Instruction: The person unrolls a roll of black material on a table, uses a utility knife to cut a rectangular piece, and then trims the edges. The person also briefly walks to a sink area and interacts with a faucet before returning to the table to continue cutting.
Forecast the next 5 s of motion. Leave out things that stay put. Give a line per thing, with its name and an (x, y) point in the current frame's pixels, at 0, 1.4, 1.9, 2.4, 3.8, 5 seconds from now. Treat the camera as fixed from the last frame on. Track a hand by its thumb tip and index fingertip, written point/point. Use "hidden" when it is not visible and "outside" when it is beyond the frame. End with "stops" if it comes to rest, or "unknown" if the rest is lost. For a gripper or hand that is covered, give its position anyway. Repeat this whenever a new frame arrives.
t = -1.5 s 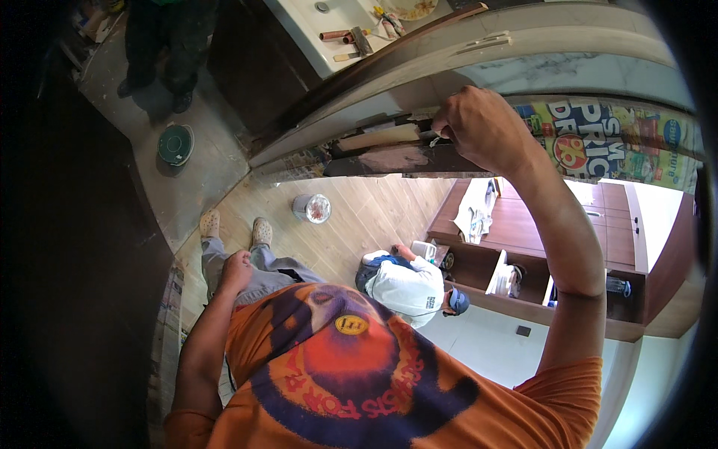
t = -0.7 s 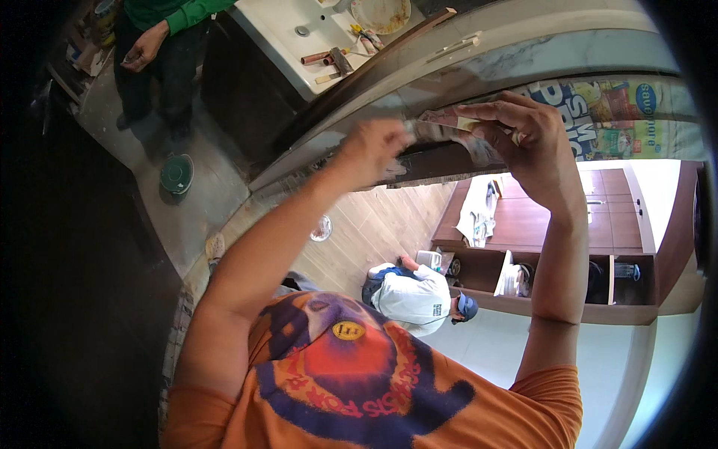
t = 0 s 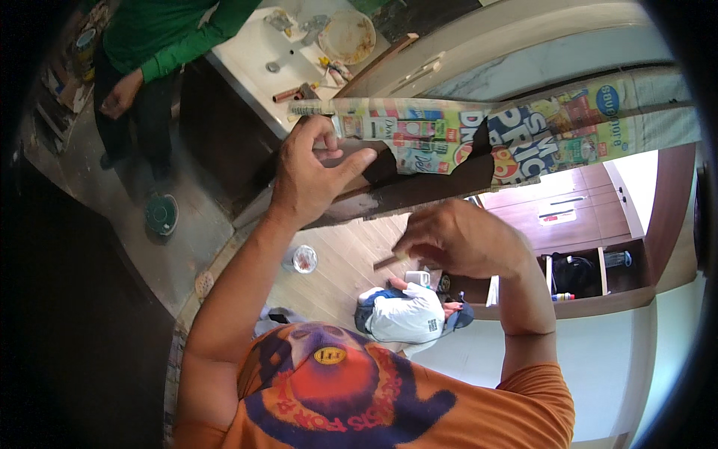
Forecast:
small flat metal blade: (389, 262) (503, 130) (490, 129) (485, 126) (379, 176) (366, 183)
strip of colorful printed flyer: (404, 132) (452, 128) (426, 125) (450, 129) (151, 253) (151, 253)
left hand: (369, 155)/(336, 142) (417, 137)/(414, 126) (403, 131)/(402, 122) (421, 142)/(414, 132) (220, 231)/(200, 200) (216, 311)/(200, 287)
right hand: (416, 257)/(402, 250) (506, 170)/(512, 144) (488, 172)/(503, 145) (487, 158)/(489, 135) (411, 174)/(391, 165) (384, 178)/(385, 181)

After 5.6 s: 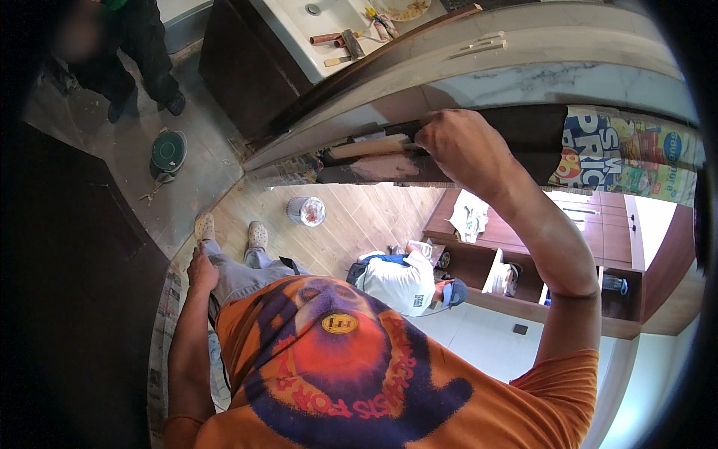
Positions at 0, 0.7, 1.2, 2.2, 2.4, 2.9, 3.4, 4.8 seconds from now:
small flat metal blade: (412, 146) (413, 145) (411, 144) (406, 141) (405, 141) (422, 145) (442, 150) (427, 235)
right hand: (432, 142)/(433, 148) (436, 139)/(432, 145) (421, 137)/(423, 144) (428, 136)/(420, 141) (428, 141)/(424, 145) (417, 145)/(418, 152) (472, 154)/(464, 146) (430, 241)/(428, 241)

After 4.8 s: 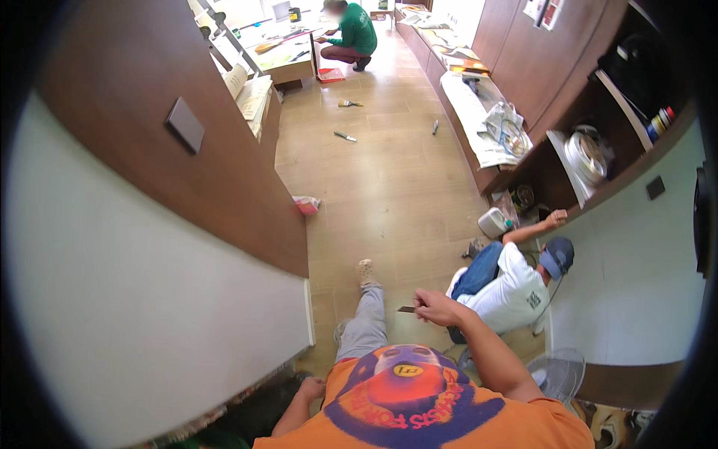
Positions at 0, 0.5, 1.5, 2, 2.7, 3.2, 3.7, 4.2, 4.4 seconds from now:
small flat metal blade: (407, 309) (456, 197) (251, 72) (230, 80) (247, 82) (245, 81) (228, 83) hidden hidden
large sandpaper roll: (234, 83) (234, 83) (221, 91) (214, 87) (219, 84) (220, 88) (215, 89) (216, 80) (219, 80)
small masking tape scrap: hidden hidden hidden hidden hidden (212, 126) (206, 136) (208, 140) (183, 143)
left hand: (330, 386)/(328, 384) (291, 144)/(287, 142) (215, 116)/(204, 134) (201, 122)/(205, 131) (230, 124)/(227, 130) (216, 123)/(214, 129) (203, 136)/(202, 139) (200, 140)/(199, 142) (179, 143)/(178, 147)
right hand: (416, 312)/(418, 309) (453, 204)/(456, 206) (258, 78)/(251, 75) (226, 85)/(228, 89) (250, 87)/(250, 87) (245, 86)/(244, 87) (233, 83)/(227, 84) (239, 97)/(221, 102) (246, 98)/(226, 100)

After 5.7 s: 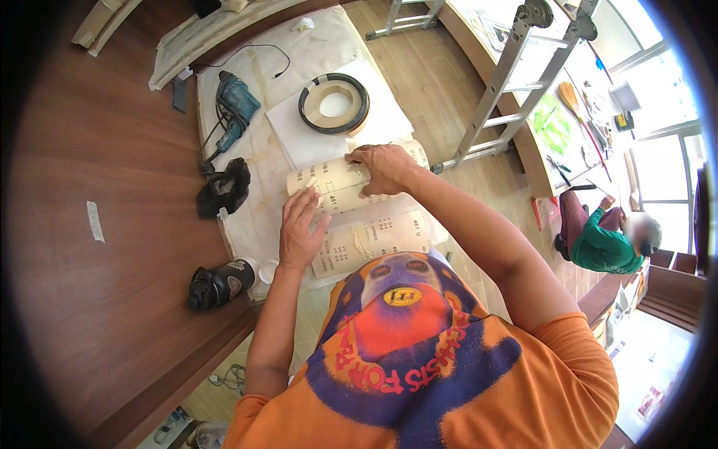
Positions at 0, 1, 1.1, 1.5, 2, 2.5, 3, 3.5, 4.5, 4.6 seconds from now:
small flat metal blade: hidden (373, 127) (360, 133) (357, 133) hidden hidden hidden hidden (444, 114) (446, 120)
large sandpaper roll: (357, 177) (356, 179) (363, 185) (367, 204) (363, 188) (364, 179) (363, 179) (365, 186) (366, 198) (364, 200)
short masking tape strip: (351, 162) (351, 162) (353, 164) (354, 166) (355, 147) (360, 214) hidden hidden hidden hidden
short masking tape strip: hidden hidden hidden hidden hidden hidden hidden (400, 156) (417, 119) (417, 130)
left hand: (324, 216)/(318, 197) (337, 222)/(298, 172) (345, 222)/(305, 169) (373, 246)/(357, 180) (357, 218)/(351, 164) (351, 202)/(358, 171) (353, 205)/(359, 171) (359, 221)/(353, 164) (359, 233)/(356, 178) (358, 232)/(355, 176)
right hand: (366, 195)/(351, 158) (361, 154)/(367, 133) (359, 164)/(362, 140) (360, 160)/(367, 148) (372, 143)/(373, 137) (380, 205)/(374, 189) (382, 196)/(373, 163) (399, 163)/(403, 138) (417, 127)/(417, 122) (418, 133)/(419, 128)

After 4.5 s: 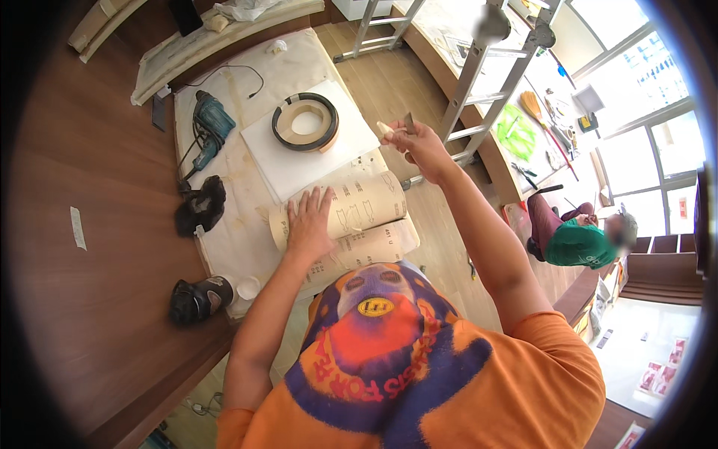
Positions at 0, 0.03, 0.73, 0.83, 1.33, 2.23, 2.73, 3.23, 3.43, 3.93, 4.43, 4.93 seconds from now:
small flat metal blade: (409, 122) (412, 128) hidden hidden hidden (347, 134) hidden hidden hidden hidden (344, 264) (373, 227)
large sandpaper roll: (339, 209) (337, 210) (335, 190) (335, 189) (334, 184) (317, 176) (218, 223) (239, 227) stops
rectangular sandpaper sheet: (359, 250) (359, 250) (359, 250) (359, 250) (359, 250) (359, 250) (348, 254) (355, 273) (353, 267) (326, 306) (323, 306) (328, 282)
short masking tape strip: (385, 129) (385, 139) (382, 193) (380, 197) (380, 190) hidden hidden hidden hidden hidden hidden hidden
long wrinkled masking tape strip: (340, 251) (340, 251) (340, 251) (340, 251) (340, 251) (340, 251) (340, 251) (346, 255) (342, 245) (328, 263) (329, 248) (340, 238)
left hand: (334, 243)/(329, 189) (333, 242)/(328, 187) (331, 222)/(330, 169) (331, 222)/(328, 168) (327, 217)/(327, 164) (312, 219)/(286, 166) (318, 267)/(283, 270) (329, 295)/(325, 283) (343, 298)/(340, 276) (312, 330)/(314, 312) (309, 334)/(313, 315) (307, 321)/(307, 304)
right hand: (385, 135)/(384, 132) (386, 142)/(387, 137) (383, 199)/(388, 183) (383, 204)/(386, 182) (385, 195)/(386, 186) (352, 173)/(351, 152) (240, 254)/(221, 252) (362, 253)/(360, 233) (362, 271)/(364, 253) (341, 287)/(345, 282) (339, 276)/(343, 273) (374, 223)/(374, 221)

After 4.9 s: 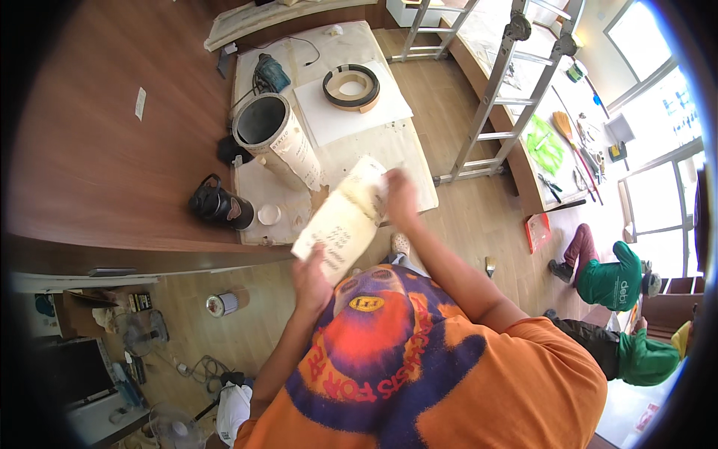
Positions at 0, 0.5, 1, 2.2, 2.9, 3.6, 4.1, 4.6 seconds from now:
small flat metal blade: (391, 170) (419, 147) (442, 128) (417, 158) (409, 167) (395, 184) (403, 180) (406, 190)
rectangular sandpaper sheet: (342, 219) (334, 230) (303, 247) (325, 239) (331, 231) (332, 202) (348, 199) (346, 214)
long wrinkled masking tape strip: (361, 202) (331, 202) (413, 142) (404, 171) (428, 183) stops
left hand: (313, 246)/(317, 234) (317, 255)/(314, 240) (277, 290)/(275, 277) (291, 279)/(291, 265) (290, 270)/(291, 256) (307, 230)/(310, 212) (366, 213)/(293, 171) (324, 218)/(307, 193)
right hand: (394, 177)/(394, 177) (334, 204)/(339, 194) (412, 134)/(418, 137) (403, 174)/(409, 170) (441, 181)/(442, 182) (379, 195)/(374, 170) (385, 191)/(369, 175) (382, 199)/(372, 189)

